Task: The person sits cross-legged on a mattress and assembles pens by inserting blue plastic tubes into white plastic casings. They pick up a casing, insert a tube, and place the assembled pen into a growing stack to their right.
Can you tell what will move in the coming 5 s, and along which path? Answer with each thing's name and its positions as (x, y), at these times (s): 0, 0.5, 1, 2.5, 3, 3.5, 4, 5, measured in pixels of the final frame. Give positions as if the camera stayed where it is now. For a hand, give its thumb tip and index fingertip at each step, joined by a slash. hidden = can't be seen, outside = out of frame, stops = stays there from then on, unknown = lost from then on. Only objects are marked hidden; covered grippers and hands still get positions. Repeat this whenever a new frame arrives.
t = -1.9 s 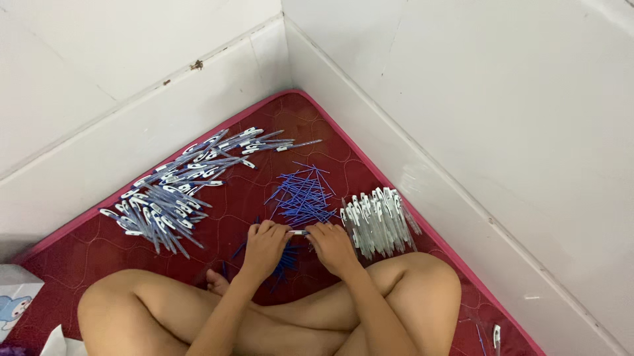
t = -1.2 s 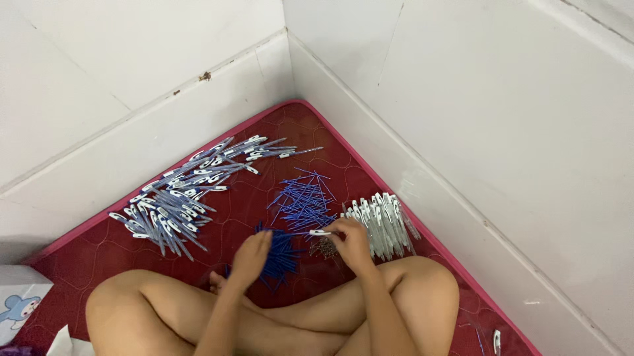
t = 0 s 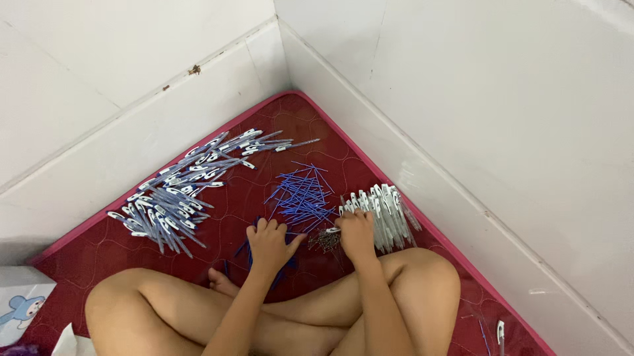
pen with white clip: (338, 229) (377, 212) hidden hidden hidden hidden hidden hidden
pen with white clip: hidden hidden hidden (313, 231) (335, 221) (329, 227) (339, 227) (387, 212)
left hand: (304, 235)/(284, 234) (306, 197)/(292, 188) (258, 170)/(259, 170) (282, 230)/(280, 246) (267, 235)/(271, 248) (294, 225)/(285, 218) (293, 225)/(283, 235) (284, 160)/(278, 154)
right hand: (344, 226)/(336, 228) (378, 212)/(372, 209) (377, 212)/(383, 195) (313, 232)/(310, 229) (338, 220)/(333, 220) (335, 227)/(329, 224) (348, 226)/(340, 226) (381, 214)/(386, 204)

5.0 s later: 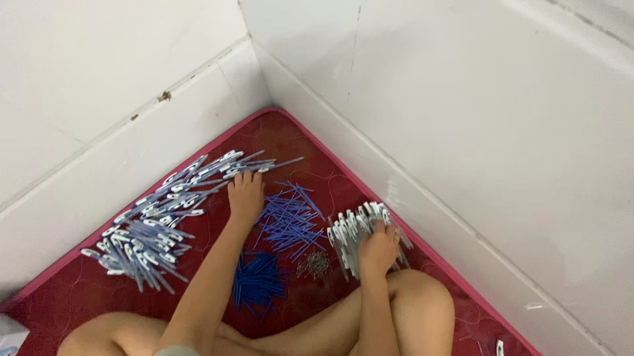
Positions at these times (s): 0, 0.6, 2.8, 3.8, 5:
pen with white clip: (281, 164) (281, 164) (267, 283) (301, 257) (319, 253)
left hand: (265, 184)/(258, 178) (268, 169)/(262, 163) (243, 299)/(250, 289) (278, 259)/(281, 266) (302, 255)/(302, 258)
right hand: (368, 236)/(373, 225) (365, 216)/(374, 206) outside (297, 258)/(293, 262) (314, 263)/(311, 255)

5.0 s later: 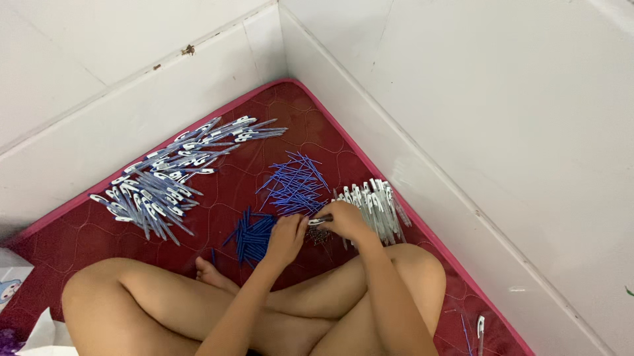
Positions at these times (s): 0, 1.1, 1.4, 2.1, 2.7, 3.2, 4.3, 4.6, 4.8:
pen with white clip: (322, 221) (381, 194) (378, 192) hidden hidden hidden hidden hidden hidden
pen with white clip: (194, 171) (194, 171) (197, 167) (297, 209) (301, 213) (303, 214) (310, 206) stops
left hand: (306, 219)/(305, 224) (242, 181)/(240, 171) (215, 171)/(219, 166) (282, 210)/(289, 201) (280, 207)/(277, 226) (280, 211)/(281, 232) (285, 208)/(286, 216) (292, 210)/(289, 219) (290, 207)/(293, 224)
right hand: (317, 228)/(314, 220) (376, 196)/(377, 189) (370, 195)/(378, 184) (302, 210)/(296, 210) (301, 217)/(296, 212) (302, 217)/(301, 216) (310, 212)/(306, 205) (308, 215)/(305, 206) (307, 217)/(304, 208)

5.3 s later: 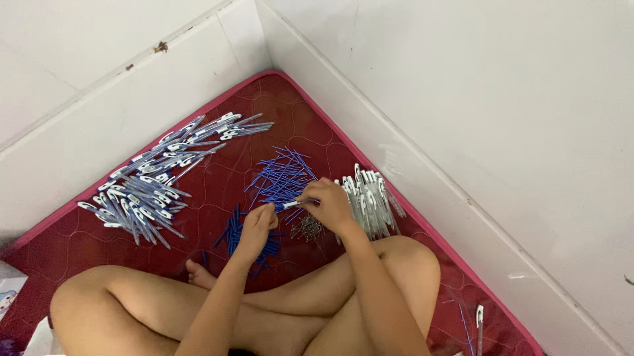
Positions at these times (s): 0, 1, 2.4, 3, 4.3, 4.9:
pen with white clip: (300, 203) (311, 211) (376, 180) hidden hidden hidden
pen with white clip: hidden hidden (195, 148) (283, 198) (299, 199) (305, 202)
left hand: (271, 203)/(272, 223) (287, 206)/(285, 218) (205, 147)/(195, 143) (285, 204)/(273, 186) (264, 205)/(261, 220) (259, 211)/(258, 218)
right hand: (298, 204)/(297, 203) (318, 211)/(311, 210) (367, 177)/(377, 169) (284, 211)/(289, 192) (308, 200)/(306, 199) (317, 197)/(312, 200)

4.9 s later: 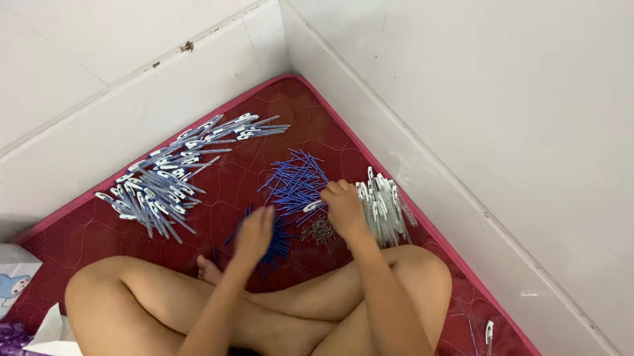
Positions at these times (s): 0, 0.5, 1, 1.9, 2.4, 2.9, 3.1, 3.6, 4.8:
pen with white clip: (319, 205) (332, 207) (338, 206) (388, 193) (390, 194) hidden hidden hidden hidden
pen with white clip: hidden hidden hidden hidden (192, 168) (203, 135) (242, 156) (304, 219) (332, 211)
left hand: (273, 210)/(271, 217) (298, 210)/(289, 221) (312, 227)/(287, 217) (222, 173)/(212, 166) (203, 174)/(199, 167) (207, 144)/(201, 142) (240, 168)/(236, 161) (302, 223)/(299, 210) (252, 228)/(251, 241)
right hand: (331, 200)/(326, 203) (344, 203)/(338, 205) (350, 199)/(342, 204) (378, 194)/(391, 188) (379, 191)/(390, 188) (390, 197)/(392, 198) (406, 213)/(408, 213) (303, 221)/(307, 218) (329, 216)/(332, 211)

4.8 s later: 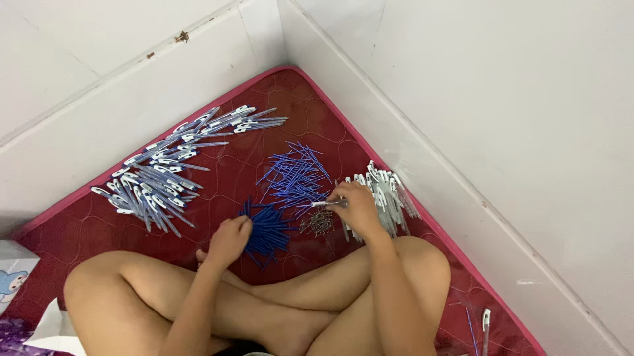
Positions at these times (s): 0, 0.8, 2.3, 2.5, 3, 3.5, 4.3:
pen with white clip: (329, 203) (340, 202) (382, 178) hidden hidden hidden hidden
pen with white clip: hidden hidden (199, 179) (278, 222) (290, 237) (290, 235) (317, 221)
left hand: (249, 221)/(249, 234) (294, 208)/(279, 219) (211, 176)/(211, 168) (260, 215)/(259, 208) (271, 231)/(275, 228) (271, 226)/(273, 244) (301, 222)/(299, 212)
right hand: (326, 208)/(329, 203) (345, 207)/(340, 209) (365, 182)/(378, 175) (301, 220)/(306, 190) (295, 238)/(294, 231) (295, 233)/(294, 229) (322, 223)/(318, 220)

